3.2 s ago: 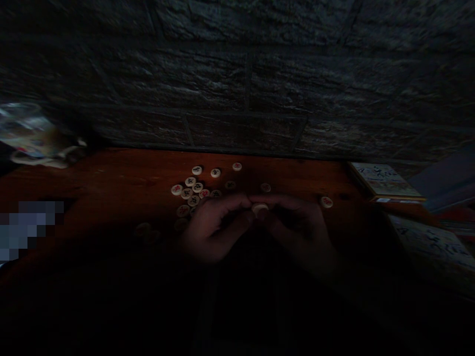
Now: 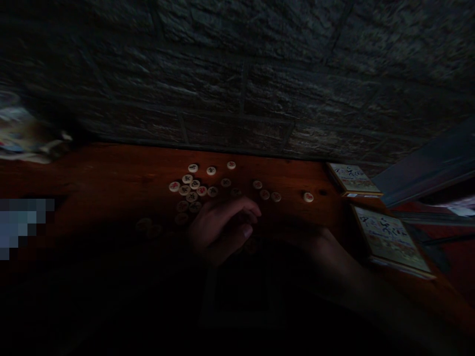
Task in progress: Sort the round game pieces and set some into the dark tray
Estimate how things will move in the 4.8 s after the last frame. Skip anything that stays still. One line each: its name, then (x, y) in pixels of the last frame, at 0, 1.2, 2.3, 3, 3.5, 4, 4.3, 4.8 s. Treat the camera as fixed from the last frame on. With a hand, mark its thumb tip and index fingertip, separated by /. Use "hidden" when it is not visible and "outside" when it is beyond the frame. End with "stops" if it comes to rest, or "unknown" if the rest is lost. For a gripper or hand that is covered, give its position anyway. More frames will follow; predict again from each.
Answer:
left hand: (252, 226)/(261, 219) (238, 202)/(246, 212) (217, 195)/(215, 205) (219, 197)/(216, 207) (204, 181)/(205, 188) (202, 178)/(207, 178) (208, 182)/(213, 178) (211, 186)/(215, 184)
right hand: (279, 254)/(252, 233) (282, 204)/(273, 199) (253, 178)/(255, 198) stops

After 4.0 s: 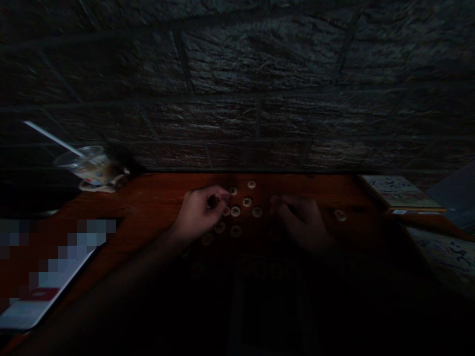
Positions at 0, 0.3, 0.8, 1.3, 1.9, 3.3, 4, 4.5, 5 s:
round wooden game piece with red character: (275, 233) (275, 233) (275, 233) (275, 233) (275, 233) (257, 212) (254, 217) stops
left hand: (225, 199)/(230, 199) (230, 203)/(235, 199) (233, 207)/(237, 204) (228, 203)/(237, 203) (208, 195)/(224, 190) (245, 216)/(250, 209) (252, 221)/(258, 219) (254, 228)/(258, 213) (249, 218)/(256, 214)
right hand: (273, 199)/(276, 219) (272, 199)/(274, 218) (272, 199)/(274, 217) (273, 199)/(274, 217) (301, 186)/(296, 195) (257, 215)/(259, 217) (253, 217)/(254, 223) (250, 221)/(251, 218) (251, 220)/(249, 219)

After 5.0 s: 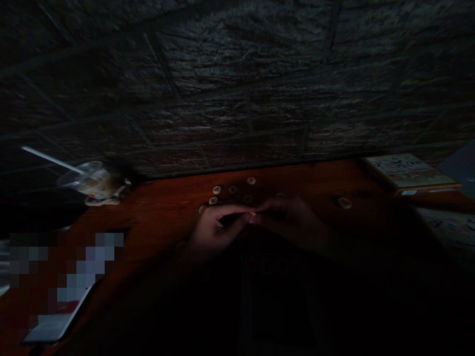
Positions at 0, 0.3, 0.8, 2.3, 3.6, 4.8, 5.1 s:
left hand: (250, 216)/(257, 211) (253, 220)/(259, 214) (256, 226)/(257, 214) (252, 216)/(256, 209) (255, 225)/(255, 211) stops

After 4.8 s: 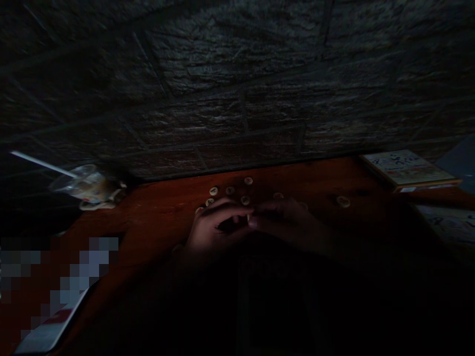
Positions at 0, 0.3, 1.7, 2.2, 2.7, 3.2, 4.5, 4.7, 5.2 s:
right hand: (249, 224)/(244, 224) (249, 227)/(245, 224) (248, 226)/(247, 225) (248, 228)/(246, 223) (249, 229)/(246, 221) (249, 223)/(243, 221) (255, 223)/(255, 229) (251, 221)/(254, 232) (251, 224)/(248, 233)

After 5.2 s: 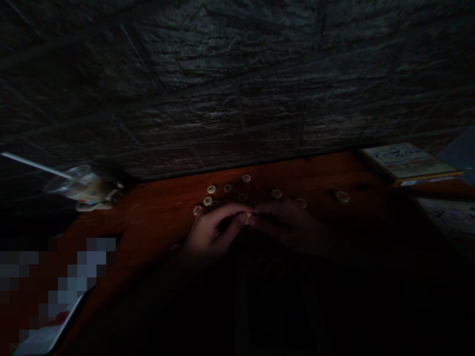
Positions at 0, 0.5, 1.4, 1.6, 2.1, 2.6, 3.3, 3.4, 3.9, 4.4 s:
left hand: (245, 217)/(254, 213) (248, 226)/(255, 209) (246, 221)/(257, 211) (247, 222)/(260, 212) (243, 220)/(251, 210) (250, 225)/(252, 210) (246, 219)/(251, 220) (246, 219)/(249, 219) (250, 222)/(250, 211) (249, 222)/(254, 216)
right hand: (248, 221)/(246, 230) (247, 217)/(251, 225) (249, 219)/(252, 227) (249, 218)/(252, 228) (250, 221)/(251, 231) (248, 213)/(253, 230) (247, 224)/(242, 216) (247, 225)/(243, 215) (248, 223)/(248, 212) (247, 221)/(247, 211)

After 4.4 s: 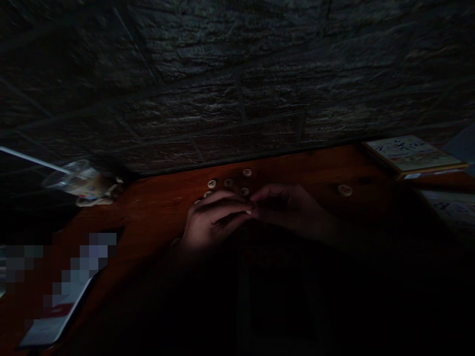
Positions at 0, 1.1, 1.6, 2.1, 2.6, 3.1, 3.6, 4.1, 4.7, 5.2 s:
round wooden game piece with red character: (250, 211) hidden hidden hidden hidden (248, 282) stops
round wooden game piece with red character: hidden hidden hidden hidden hidden (184, 252) (184, 252) (186, 251) (207, 228) (253, 195)
left hand: (250, 215)/(256, 210) (230, 220)/(239, 222) (231, 239)/(243, 238) (228, 243)/(245, 241) (220, 231)/(236, 226) (187, 196)/(196, 189) (189, 205)/(200, 202) (180, 257)/(197, 247) (204, 241)/(209, 226) (262, 197)/(255, 188)
right hand: (248, 214)/(248, 204) (260, 274)/(245, 273) (256, 289)/(244, 286) (256, 282)/(236, 281) (258, 287)/(249, 282) (283, 197)/(285, 209) (278, 195)/(285, 209) (279, 196)/(286, 210) (281, 197)/(285, 211) (262, 188)/(260, 195)

